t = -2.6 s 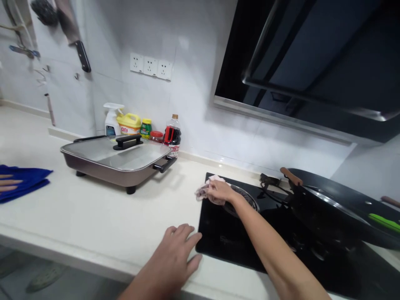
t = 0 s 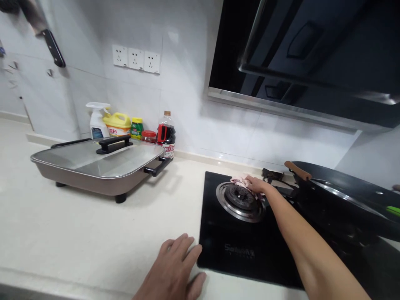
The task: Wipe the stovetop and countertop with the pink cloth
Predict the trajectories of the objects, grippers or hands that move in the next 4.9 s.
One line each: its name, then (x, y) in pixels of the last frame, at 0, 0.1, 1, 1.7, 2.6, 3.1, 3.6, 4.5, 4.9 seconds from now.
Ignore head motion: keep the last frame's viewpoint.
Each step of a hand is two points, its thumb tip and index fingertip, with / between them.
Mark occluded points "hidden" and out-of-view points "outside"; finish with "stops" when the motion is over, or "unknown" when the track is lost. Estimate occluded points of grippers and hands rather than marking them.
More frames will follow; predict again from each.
pink cloth: (242, 183) (235, 181) (218, 237) (262, 261) (222, 254) (257, 262) (373, 299) (347, 288) (251, 250)
left hand: (195, 273)/(204, 250) (195, 273)/(204, 250) (201, 266)/(198, 236) (201, 259)/(197, 246) (190, 244)/(188, 248) (187, 240)/(184, 243) (189, 245)/(186, 243) stops
right hand: (245, 185)/(244, 182) (235, 180)/(237, 181) (227, 250)/(231, 249) (282, 260)/(260, 259) (199, 271)/(206, 235) (265, 277)/(255, 252) (391, 299)/(384, 283) (363, 295)/(341, 268) (258, 257)/(248, 241)

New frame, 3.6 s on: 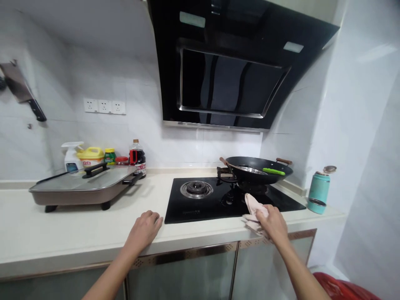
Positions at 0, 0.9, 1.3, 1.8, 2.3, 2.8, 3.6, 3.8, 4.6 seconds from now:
pink cloth: (256, 213) (239, 209) (198, 210) (218, 210) (193, 210) (195, 212) (253, 210) (272, 204) (209, 227)
right hand: (258, 208)/(260, 205) (242, 208)/(239, 202) (201, 212)/(197, 207) (220, 206)/(221, 202) (194, 209)/(195, 204) (196, 209)/(199, 205) (258, 208)/(256, 205) (276, 203)/(276, 202) (208, 238)/(212, 223)

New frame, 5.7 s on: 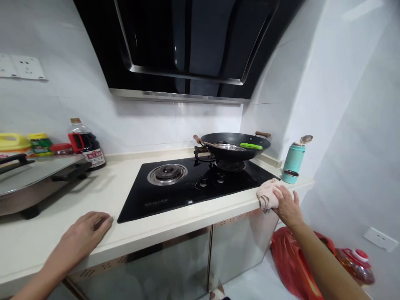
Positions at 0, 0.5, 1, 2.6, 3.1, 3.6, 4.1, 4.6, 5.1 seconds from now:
pink cloth: (269, 194) (237, 205) (167, 230) (100, 258) outside (34, 279) (161, 233) (199, 223) (83, 263)
left hand: (112, 218)/(110, 221) (115, 219)/(115, 219) (144, 248)/(144, 227) (124, 267)/(125, 245) outside (64, 287)/(66, 250) (180, 231)/(183, 216) (214, 223)/(217, 212) (98, 261)/(114, 242)
right hand: (275, 202)/(273, 191) (232, 215)/(235, 201) (158, 231)/(156, 220) (227, 207)/(222, 198) (226, 205)/(222, 198) (223, 202)/(220, 196) (221, 201)/(217, 196) (223, 204)/(219, 198) (223, 205)/(219, 199)

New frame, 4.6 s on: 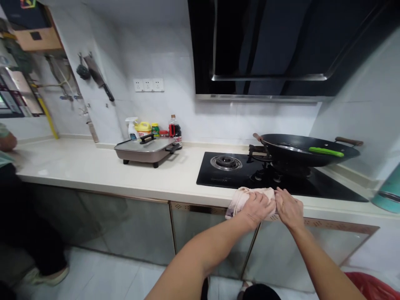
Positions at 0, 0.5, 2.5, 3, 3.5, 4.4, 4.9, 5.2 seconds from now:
pink cloth: (251, 203) (180, 196) (177, 171) (196, 157) (195, 172) (184, 176) (209, 181) (222, 184)
left hand: (266, 208)/(271, 201) (185, 198)/(194, 192) (188, 168)/(179, 162) (201, 152)/(198, 154) (201, 170)/(202, 165) (188, 168)/(188, 168) (220, 180)/(216, 173) (230, 185)/(232, 178)

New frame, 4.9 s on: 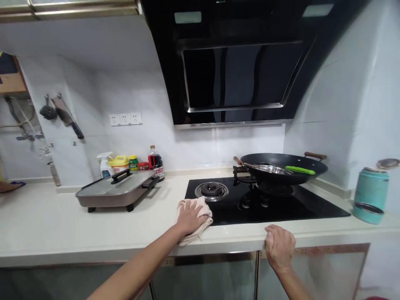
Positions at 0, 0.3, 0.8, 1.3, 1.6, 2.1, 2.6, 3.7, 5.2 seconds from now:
pink cloth: (195, 219) (209, 221) (231, 198) (225, 217) (211, 236) (195, 231) (257, 235) (129, 244) (214, 240)
left hand: (207, 216)/(203, 207) (219, 220)/(220, 211) (238, 191)/(235, 188) (234, 217)/(234, 210) (219, 241)/(223, 226) (197, 238)/(199, 225) (274, 249)/(270, 231) (135, 257)/(139, 236) (183, 215)/(181, 211)
right hand: (269, 233)/(265, 228) (269, 233)/(265, 228) (270, 234)/(265, 228) (270, 233)/(265, 228) (271, 234)/(265, 228) (270, 232)/(265, 228) (276, 238)/(270, 230) (272, 235)/(268, 231) (202, 258)/(198, 228)

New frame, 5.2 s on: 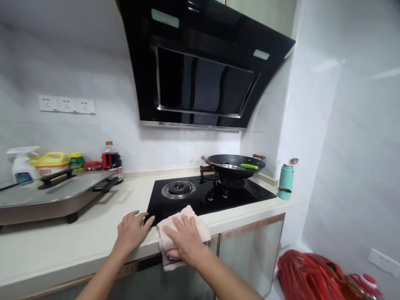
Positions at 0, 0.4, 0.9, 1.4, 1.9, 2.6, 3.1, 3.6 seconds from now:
pink cloth: (181, 237) (212, 223) (256, 210) (232, 214) (259, 192) (243, 200) (203, 214) (205, 217)
left hand: (148, 217)/(146, 214) (151, 221)/(147, 217) (152, 223)/(147, 217) (152, 223)/(149, 216) (153, 222)/(147, 219) (154, 222)/(147, 217) (172, 222)/(169, 206) (203, 231)/(205, 210)
right hand: (168, 257)/(165, 227) (207, 245)/(205, 219) (259, 223)/(252, 203) (240, 227)/(230, 215) (252, 189)/(258, 184) (235, 199)/(233, 199) (189, 213)/(187, 212) (275, 197)/(277, 200)

